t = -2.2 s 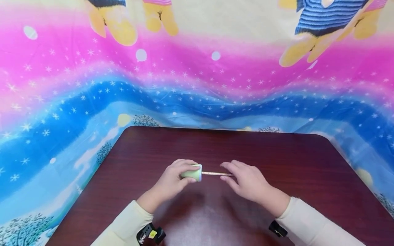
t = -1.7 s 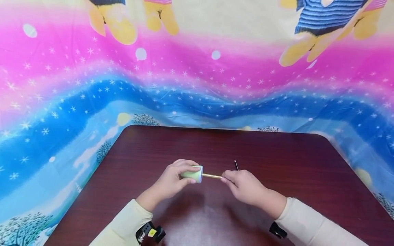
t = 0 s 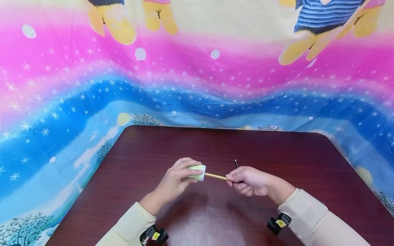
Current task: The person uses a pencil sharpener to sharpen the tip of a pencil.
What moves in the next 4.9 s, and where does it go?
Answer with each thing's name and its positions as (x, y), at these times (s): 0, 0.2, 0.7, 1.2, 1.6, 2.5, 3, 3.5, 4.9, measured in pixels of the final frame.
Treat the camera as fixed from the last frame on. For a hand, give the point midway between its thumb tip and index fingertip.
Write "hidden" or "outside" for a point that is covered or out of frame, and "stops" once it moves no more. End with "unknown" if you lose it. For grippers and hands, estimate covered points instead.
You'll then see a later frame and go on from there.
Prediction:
green and white pencil sharpener: (196, 172) (190, 166) (182, 163) (180, 163) (180, 164) (182, 166) (184, 167) (186, 166) hidden
yellow pencil: (219, 177) (222, 175) (229, 163) (230, 160) (230, 160) (225, 162) (221, 164) (221, 165) (215, 168)
left hand: (202, 178) (195, 172) (188, 165) (186, 165) (185, 165) (188, 166) (190, 167) (192, 167) unknown
right hand: (232, 183) (236, 182) (236, 172) (238, 169) (237, 169) (230, 167) (226, 170) (225, 170) (222, 172)

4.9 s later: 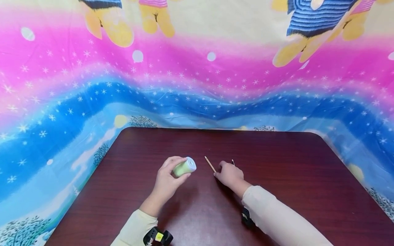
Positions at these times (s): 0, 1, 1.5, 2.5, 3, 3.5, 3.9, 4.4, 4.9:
green and white pencil sharpener: hidden (185, 169) (187, 171) (188, 172) (188, 172) (188, 173) (187, 172) (189, 175) (193, 173)
black and white patterned pencil: (237, 174) (237, 174) (237, 174) (239, 172) (238, 172) (242, 170) (242, 162) (242, 165) (238, 171)
right hand: (219, 172) (232, 172) (240, 174) (242, 178) (244, 178) (248, 175) (251, 167) (253, 170) (250, 175)

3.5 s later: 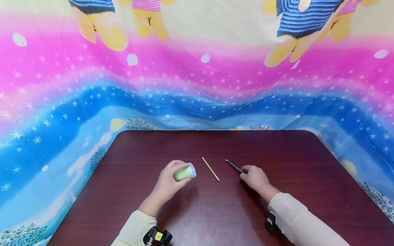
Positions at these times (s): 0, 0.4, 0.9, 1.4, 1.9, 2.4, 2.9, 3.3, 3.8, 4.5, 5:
green and white pencil sharpener: (185, 173) (184, 173) (186, 175) (190, 173) (191, 175) (193, 179) (194, 183) (192, 180) stops
black and white patterned pencil: (238, 169) (238, 161) (238, 164) (234, 169) (223, 175) (214, 179) (214, 181) (214, 179) (214, 182) (212, 176) (212, 180)
left hand: (192, 173) (191, 173) (193, 175) (197, 174) (199, 176) (201, 181) (202, 182) (201, 180) stops
right hand: (244, 173) (247, 166) (249, 168) (246, 173) (236, 177) (229, 180) (228, 180) (224, 179) (222, 186) (222, 175) (220, 185)

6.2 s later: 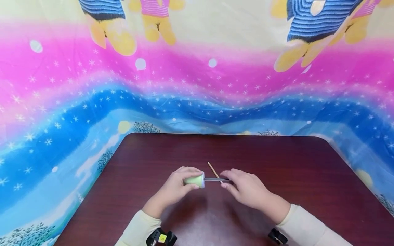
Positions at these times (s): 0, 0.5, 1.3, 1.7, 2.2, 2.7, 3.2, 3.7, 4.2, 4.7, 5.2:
right hand: (222, 183) (224, 188) (224, 178) (227, 185) (226, 191) (223, 181) (226, 184) (225, 191) (222, 182) (224, 182) (226, 189)

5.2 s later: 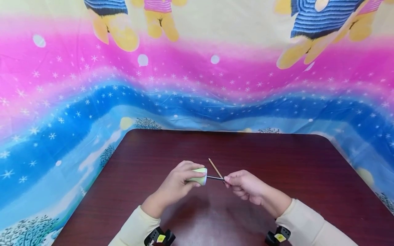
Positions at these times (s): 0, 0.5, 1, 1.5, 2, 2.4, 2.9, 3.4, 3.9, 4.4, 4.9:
right hand: (227, 185) (223, 175) (225, 181) (225, 185) (221, 176) (226, 178) (226, 186) (224, 177) (226, 180) (226, 183) (225, 171)

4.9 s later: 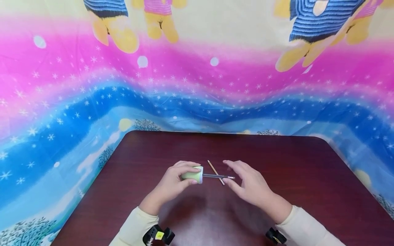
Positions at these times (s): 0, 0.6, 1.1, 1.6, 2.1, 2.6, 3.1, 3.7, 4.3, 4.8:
right hand: (224, 173) (224, 183) (225, 186) (224, 175) (224, 180) (224, 181) (226, 176) (225, 187) (223, 178) (224, 184)

